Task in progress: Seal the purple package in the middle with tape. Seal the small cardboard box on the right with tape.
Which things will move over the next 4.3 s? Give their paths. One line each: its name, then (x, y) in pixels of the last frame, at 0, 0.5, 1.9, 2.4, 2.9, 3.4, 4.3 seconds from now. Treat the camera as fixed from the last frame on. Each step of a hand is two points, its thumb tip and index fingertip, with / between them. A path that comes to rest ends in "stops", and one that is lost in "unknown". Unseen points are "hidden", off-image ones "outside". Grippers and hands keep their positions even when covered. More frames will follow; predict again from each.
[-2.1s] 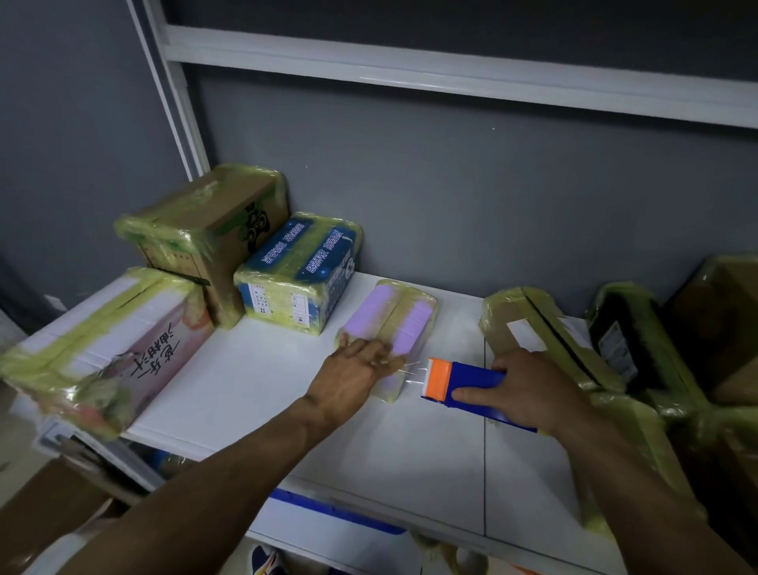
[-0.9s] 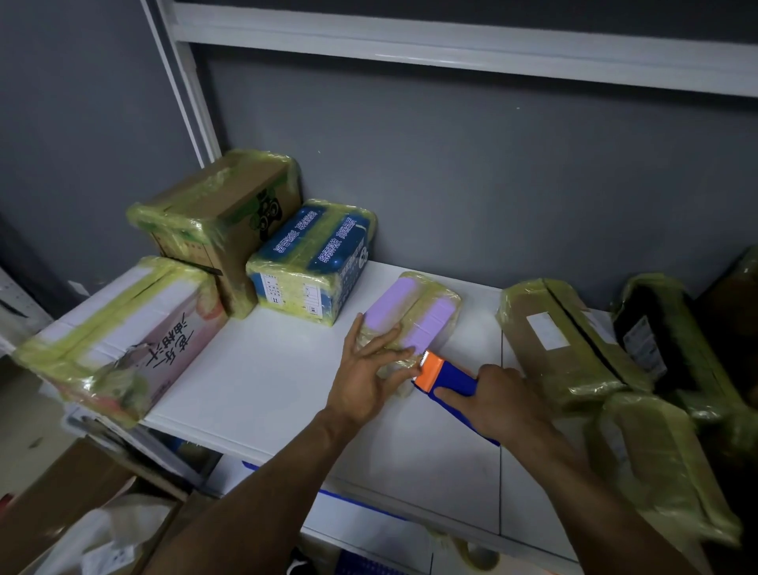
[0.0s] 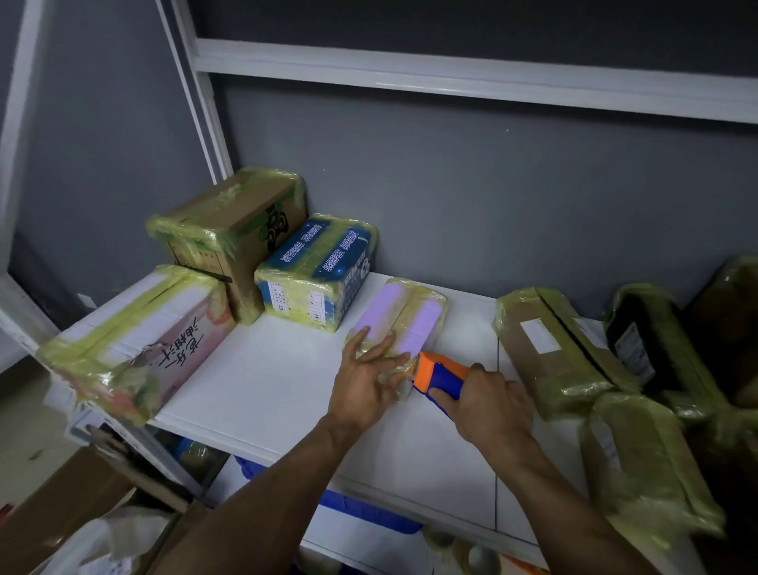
purple package: (398, 327) (351, 343) (241, 340) stops
blue and orange tape dispenser: (448, 382) (428, 387) (623, 368) (640, 386) (598, 362) (462, 327) (415, 339)
small cardboard box with white labels: (561, 349) (561, 349) (560, 340) (531, 337) (494, 365) (422, 370) (420, 388)
left hand: (405, 368)/(409, 359) (365, 388)/(363, 366) (557, 377)/(554, 326) (538, 397)/(532, 349) (496, 370)/(481, 325) (415, 380)/(392, 337) (366, 322)/(379, 331)
right hand: (428, 384)/(471, 386) (418, 393)/(451, 401) (636, 351)/(617, 387) (659, 365)/(629, 396) (608, 342)/(592, 372) (460, 310)/(472, 345) (401, 316)/(430, 350)

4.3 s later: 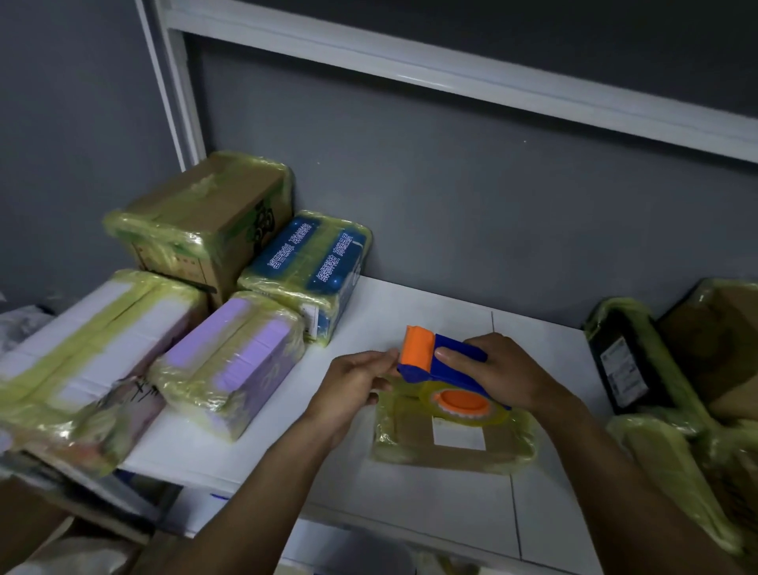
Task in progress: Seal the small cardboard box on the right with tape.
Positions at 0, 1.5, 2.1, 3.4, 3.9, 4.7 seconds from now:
blue and orange tape dispenser: (450, 370) (446, 380) (440, 386) (417, 379) (428, 386) (432, 395)
small cardboard box with white labels: (452, 421) (452, 421) (452, 421) (421, 422) (426, 430) (427, 433)
left hand: (393, 350)/(408, 360) (345, 385)/(346, 392) (375, 404)/(368, 410) (368, 402)/(365, 368) (364, 399)/(366, 371) (389, 435)/(382, 362)
right hand: (443, 350)/(459, 378) (415, 382)/(466, 365) (415, 358)/(463, 372) (422, 382)/(411, 348) (434, 393)/(425, 353) (430, 388)/(418, 361)

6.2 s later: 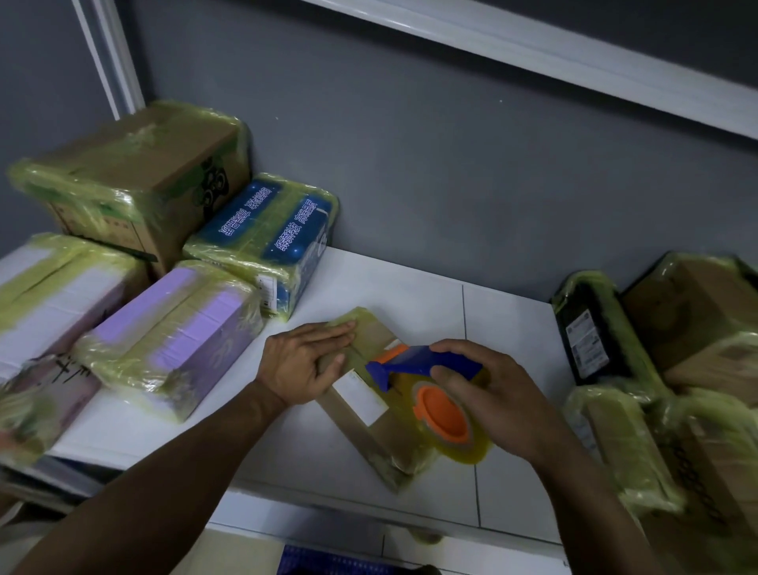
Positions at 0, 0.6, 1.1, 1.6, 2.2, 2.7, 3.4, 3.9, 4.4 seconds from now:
blue and orange tape dispenser: (430, 385) (422, 375) (423, 378) (445, 394) (440, 391) (458, 400) (453, 405) (459, 412) (480, 444)
small cardboard box with white labels: (377, 394) (378, 378) (371, 378) (375, 380) (374, 368) (380, 362) (385, 352) (386, 351) (392, 352)
left hand: (343, 352)/(353, 336) (343, 334)/(354, 321) (351, 358)/(366, 344) (351, 356)/(370, 346) (371, 358)/(387, 345) (371, 353)/(390, 343) (382, 359)/(405, 345) (382, 358)/(404, 345) (392, 384)/(423, 351)
right hand: (440, 368)/(430, 340) (416, 344)/(413, 337) (424, 350)/(431, 329) (450, 374)/(449, 346) (445, 371)/(453, 330) (460, 381)/(473, 354) (449, 404)/(471, 372) (454, 412)/(471, 381) (482, 454)/(496, 417)

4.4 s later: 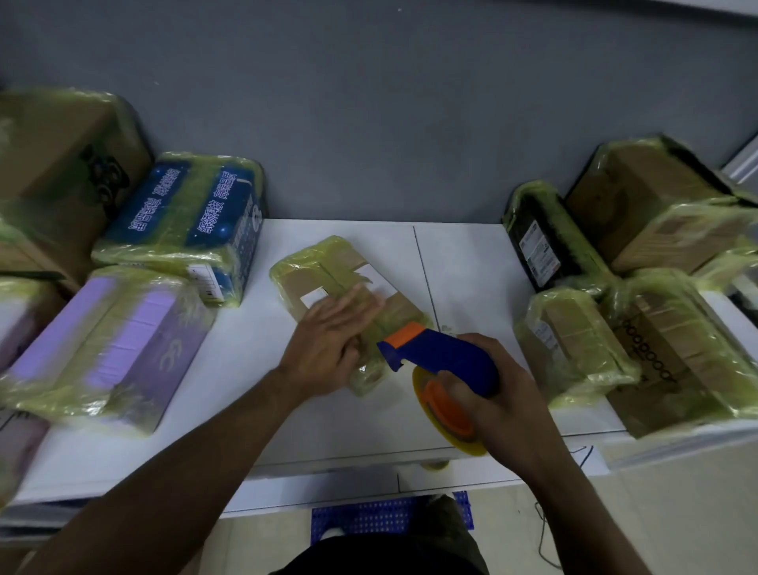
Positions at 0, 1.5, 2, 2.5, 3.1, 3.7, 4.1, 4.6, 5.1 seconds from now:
blue and orange tape dispenser: (443, 372) (435, 358) (454, 392) (422, 370) (412, 354) (414, 351) (420, 357) (450, 352) (420, 371)
small cardboard box with white labels: (347, 308) (342, 279) (342, 279) (342, 277) (343, 277) (337, 275) (329, 273) (344, 278) (348, 286)
left hand: (355, 340)/(379, 299) (380, 305)/(378, 285) (392, 311)/(381, 285) (390, 319)/(379, 288) (392, 317)/(379, 291) (394, 314)/(376, 290) (374, 310)/(363, 280) (374, 345)/(365, 298) (352, 350)/(362, 308)
right hand: (446, 381)/(453, 343) (427, 365)/(440, 330) (451, 402)/(465, 364) (409, 371)/(423, 353) (397, 351)/(414, 337) (400, 342)/(416, 338) (409, 350)/(421, 336) (460, 364)/(458, 351) (433, 391)/(431, 363)

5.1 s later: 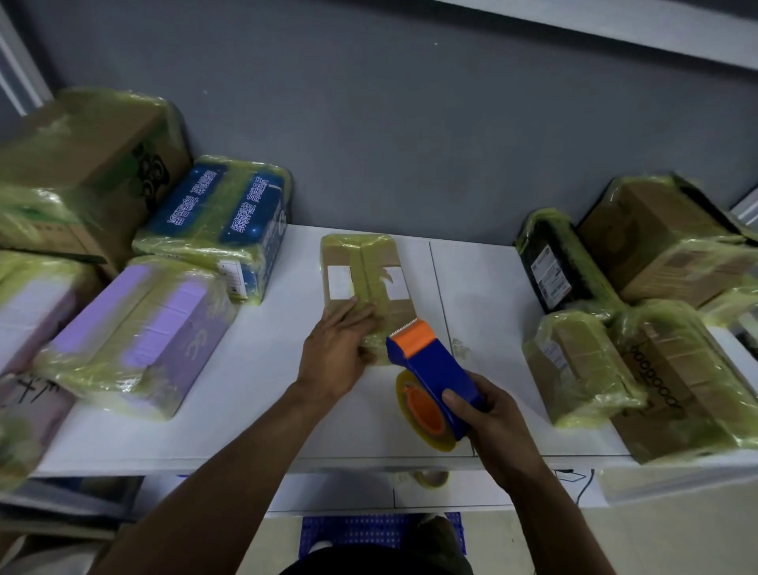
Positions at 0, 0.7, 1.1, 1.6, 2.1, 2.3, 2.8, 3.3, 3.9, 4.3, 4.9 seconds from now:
blue and orange tape dispenser: (435, 378) (433, 388) (430, 386) (402, 387) (376, 359) (367, 349) (373, 343) (382, 336) (404, 337) (431, 335) (431, 331)
left hand: (368, 354)/(381, 314) (378, 338)/(386, 336) (377, 350)/(383, 350) (324, 351)/(326, 350) (280, 339)/(286, 342) (282, 330)/(286, 335) (317, 336)/(312, 340) (334, 344)/(338, 329) (356, 344)/(350, 310) (362, 347)/(357, 306) (375, 347)/(375, 322)
right hand: (447, 397)/(445, 372) (423, 399)/(436, 400) (424, 405)/(436, 394) (402, 394)/(425, 398) (373, 358)/(409, 369) (350, 348)/(395, 345) (348, 340)/(395, 314) (361, 335)/(404, 310) (384, 336)/(422, 316) (412, 338)/(456, 317) (411, 333)/(451, 311)

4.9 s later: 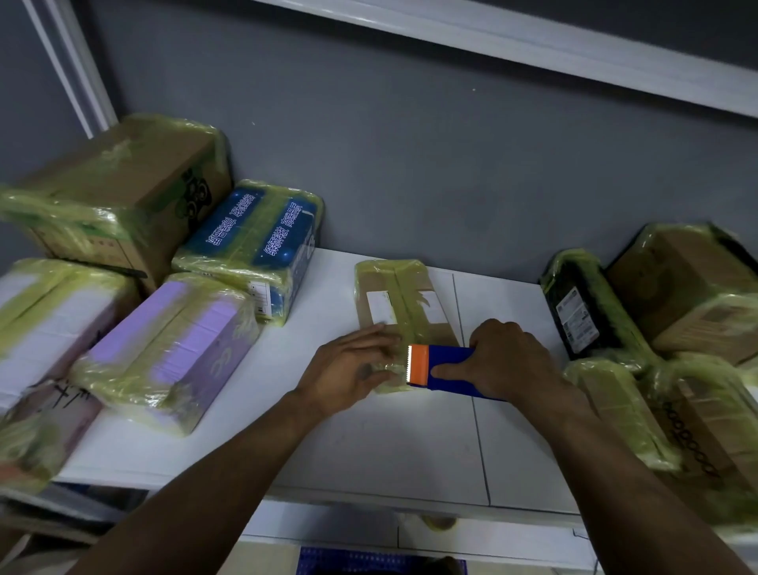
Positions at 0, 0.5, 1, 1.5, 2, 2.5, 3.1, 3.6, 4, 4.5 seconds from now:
blue and orange tape dispenser: (452, 370) (461, 380) (457, 393) (456, 392) (449, 394) (458, 391) (452, 397) (466, 406) (459, 405) (478, 418)
small cardboard box with white labels: (404, 319) (405, 321) (395, 332) (395, 331) (395, 328) (389, 326) (390, 324) (385, 329) (383, 327) (389, 324)
left hand: (395, 381)/(397, 355) (384, 377)/(387, 351) (374, 393)/(385, 369) (384, 397)/(387, 370) (376, 383)/(388, 367) (364, 390)/(387, 358) (388, 379)/(386, 375) (369, 402)/(399, 374) (396, 390)/(405, 375) (388, 379)/(399, 369)
right hand: (432, 370)/(474, 350) (441, 383)/(481, 366) (435, 392)/(476, 374) (435, 391)/(473, 374) (430, 394)/(470, 382) (437, 387)/(477, 373) (433, 394)/(470, 392) (445, 401)/(485, 402) (443, 401)/(476, 398) (467, 415)/(502, 424)

